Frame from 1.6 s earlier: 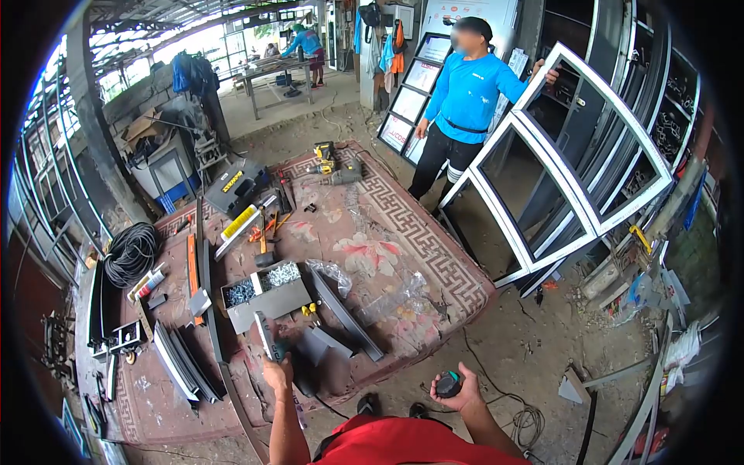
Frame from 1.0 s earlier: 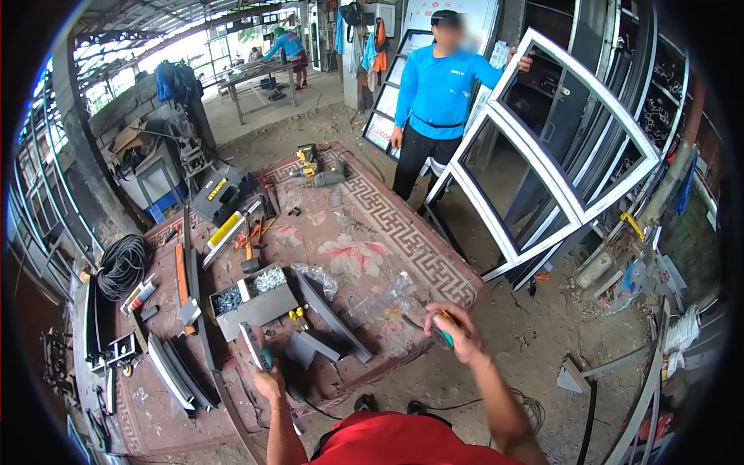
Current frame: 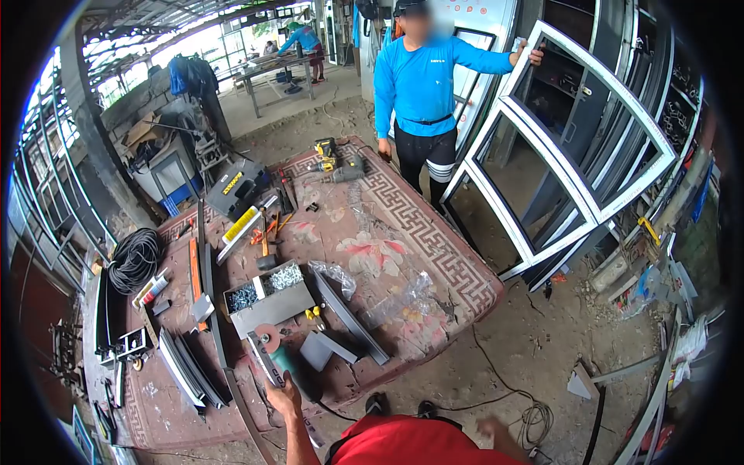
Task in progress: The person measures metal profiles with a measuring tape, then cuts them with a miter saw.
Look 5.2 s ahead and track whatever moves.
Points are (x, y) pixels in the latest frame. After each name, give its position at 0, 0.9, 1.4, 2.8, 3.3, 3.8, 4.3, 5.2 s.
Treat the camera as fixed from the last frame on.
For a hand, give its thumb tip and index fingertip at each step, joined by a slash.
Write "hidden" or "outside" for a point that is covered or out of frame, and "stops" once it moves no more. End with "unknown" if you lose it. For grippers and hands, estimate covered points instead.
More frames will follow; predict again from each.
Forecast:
green and yellow tape measure: hidden (484, 375) hidden outside outside hidden hidden hidden
metal profile with white ALUMS label: (265, 360) (277, 386) (194, 364) (520, 447) outside (454, 409) (431, 437) (493, 420)
left hand: (285, 372)/(275, 376) (292, 403)/(284, 406) (206, 380)/(193, 380) (503, 460)/(503, 447) outside (450, 424)/(438, 412) (430, 450)/(419, 440) (505, 430)/(499, 421)
right hand: (477, 420)/(479, 416) (474, 367)/(475, 372) (453, 404)/(454, 410) outside outside (643, 448)/(647, 445) (674, 381)/(677, 376) unknown

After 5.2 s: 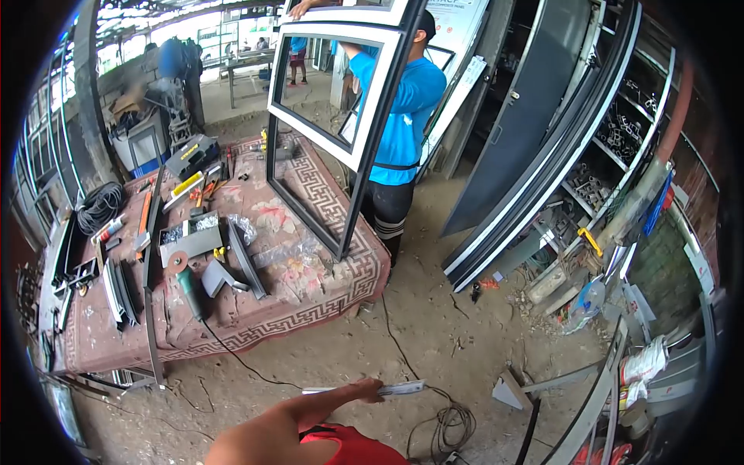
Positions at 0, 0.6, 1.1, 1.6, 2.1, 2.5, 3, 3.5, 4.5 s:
green and yellow tape measure: hidden (656, 378) (478, 345) (444, 363) (434, 379) (440, 388) (484, 421) outside outside
metal profile with white ALUMS label: (370, 389) (520, 361) (406, 307) (399, 311) (411, 317) (427, 336) hidden hidden outside
black metal profile with BRIGHTER label: hidden (617, 372) (427, 317) (427, 342) (419, 354) (428, 362) (485, 394) (529, 454) outside
left hand: (382, 403)/(378, 393) (520, 399)/(536, 348) (415, 342)/(416, 328) (404, 317)/(408, 316) (408, 319)/(414, 314) (425, 340)/(442, 325) (471, 413)/(493, 391) (525, 459)/(537, 454) outside
right hand: (684, 333)/(689, 321) (649, 387)/(660, 374) (474, 303)/(474, 295) (445, 334)/(444, 334) (435, 352)/(432, 350) (452, 361)/(450, 356) (502, 398)/(498, 398) outside outside

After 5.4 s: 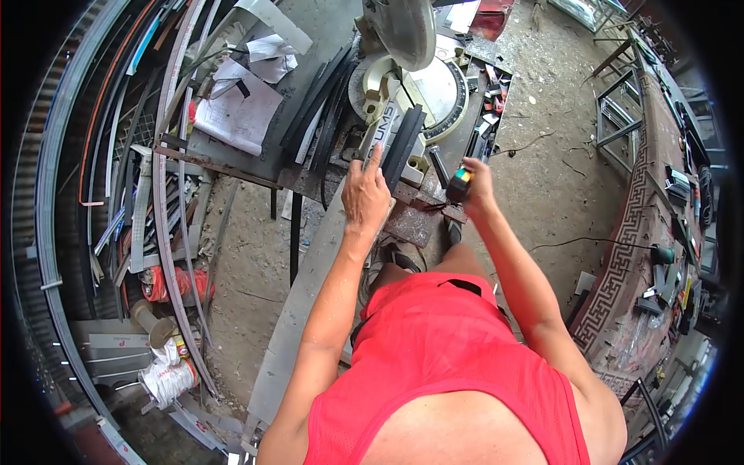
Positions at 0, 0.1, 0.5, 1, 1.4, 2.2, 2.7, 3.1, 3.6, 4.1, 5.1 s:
green and yellow tape measure: (459, 185) (471, 169) (463, 160) (452, 149) stops
black metal profile with BRIGHTER label: (388, 170) (388, 172) (392, 164) (382, 162) (380, 161) (382, 155) (381, 154) (380, 155) stops
miter saw with teal handle: (405, 26) (405, 26) (405, 26) (405, 26) (405, 26) (416, 11) (432, 38) (435, 43) (432, 47) (433, 49) (428, 61)
left hand: (380, 173)/(378, 144) (382, 171)/(383, 144) (393, 170)/(385, 146) (390, 159)/(380, 136) (386, 155)/(375, 135) (388, 149)/(376, 131) (387, 152)/(375, 132) stops
right hand: (464, 157)/(459, 163) (474, 149)/(478, 150) (456, 133)/(464, 120) (450, 159)/(459, 130) (398, 125)/(404, 143) outside outside outside/(458, 19) (483, 1)/(464, 34) (487, 9)/(466, 40) (496, 50)/(468, 67)

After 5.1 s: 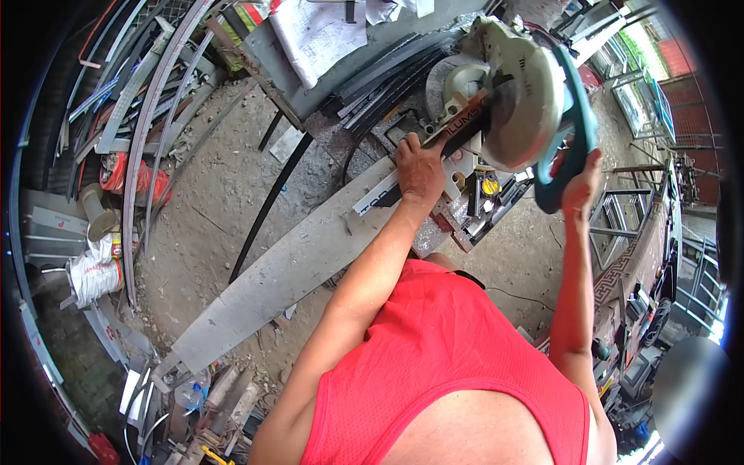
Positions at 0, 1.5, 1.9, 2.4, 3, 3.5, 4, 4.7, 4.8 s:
black metal profile with BRIGHTER label: (430, 159) (426, 167) (428, 165) (430, 164) (432, 163) (432, 162) (428, 161) (405, 208) (416, 207)
miter saw with teal handle: (525, 102) (551, 79) (547, 93) (543, 95) (542, 99) (534, 103) (544, 95) (572, 41) (572, 41)
left hand: (439, 157)/(443, 134) (435, 162)/(436, 140) (438, 160)/(437, 137) (441, 158)/(441, 135) (442, 157)/(441, 135) (441, 157)/(442, 135) (442, 157)/(441, 135) (392, 195)/(418, 205) (403, 184)/(431, 197)
right hand: (602, 150)/(567, 141) (636, 66)/(608, 83) (631, 97)/(599, 109) (626, 110)/(592, 118) (624, 117)/(588, 122) (610, 141)/(574, 138) (626, 114)/(599, 113) (483, 197)/(495, 172) (483, 196)/(497, 169)

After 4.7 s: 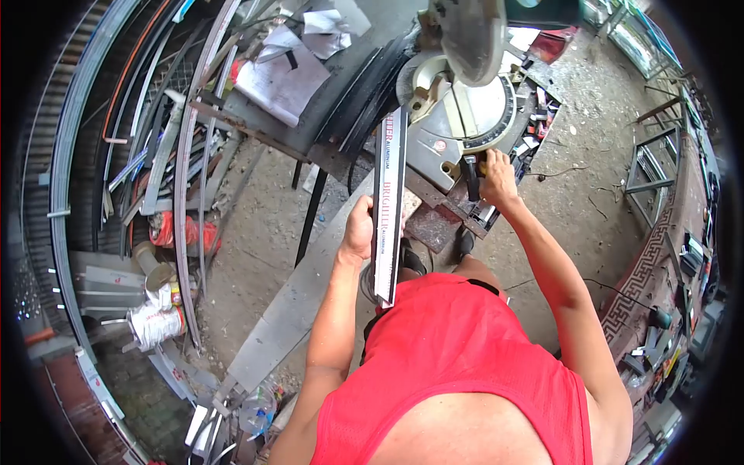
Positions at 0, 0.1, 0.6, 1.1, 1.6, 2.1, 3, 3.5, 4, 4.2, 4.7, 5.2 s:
green and yellow tape measure: (484, 167) (487, 168) (554, 296) (567, 358) (554, 366) (545, 359) (549, 367) (553, 356) (535, 239) (501, 162) (492, 161) (492, 161)
metal profile with white ALUMS label: hidden hidden hidden hidden hidden hidden hidden hidden (420, 176) (396, 173) (392, 171) (396, 166)
black metal profile with BRIGHTER label: (388, 206) (398, 203) (545, 256) (614, 237) (623, 258) (620, 254) (605, 235) (599, 226) (432, 177) (410, 175) (406, 169) (409, 165)
left hand: (373, 197)/(400, 200) (379, 184)/(412, 191) (546, 271)/(546, 258) (620, 248)/(618, 236) (639, 261)/(630, 260) (636, 256)/(625, 258) (633, 210)/(624, 220) (620, 185)/(616, 216) (430, 182)/(420, 160) (419, 170)/(413, 149) (415, 165)/(410, 142) unknown
right hand: (484, 180)/(488, 152) (483, 179)/(488, 148) (534, 295)/(539, 266) (566, 345)/(568, 331) (569, 345)/(554, 343) (561, 338)/(546, 336) (565, 347)/(549, 349) (576, 340)/(557, 334) (525, 242)/(545, 229) (492, 173)/(513, 147) (531, 102)/(551, 89) unknown

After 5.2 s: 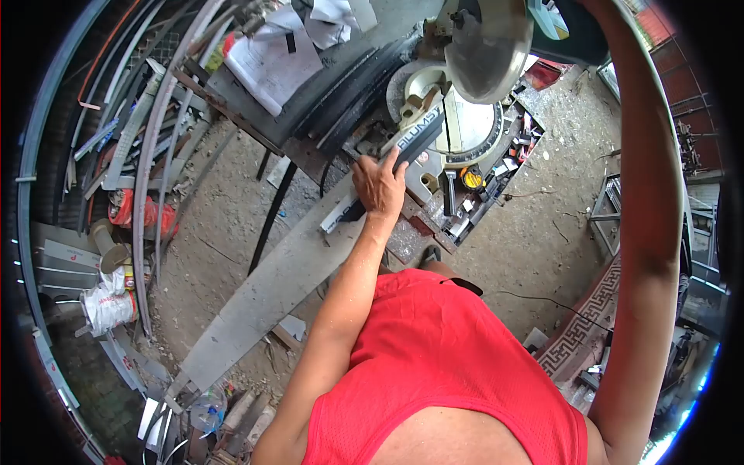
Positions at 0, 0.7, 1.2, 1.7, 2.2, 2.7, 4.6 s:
black metal profile with BRIGHTER label: (390, 172) (396, 167) (395, 167) (395, 167) (395, 168) (395, 167) (383, 197)
miter saw with teal handle: (506, 51) (488, 77) (489, 77) (485, 82) (484, 82) (486, 78) (496, 53)

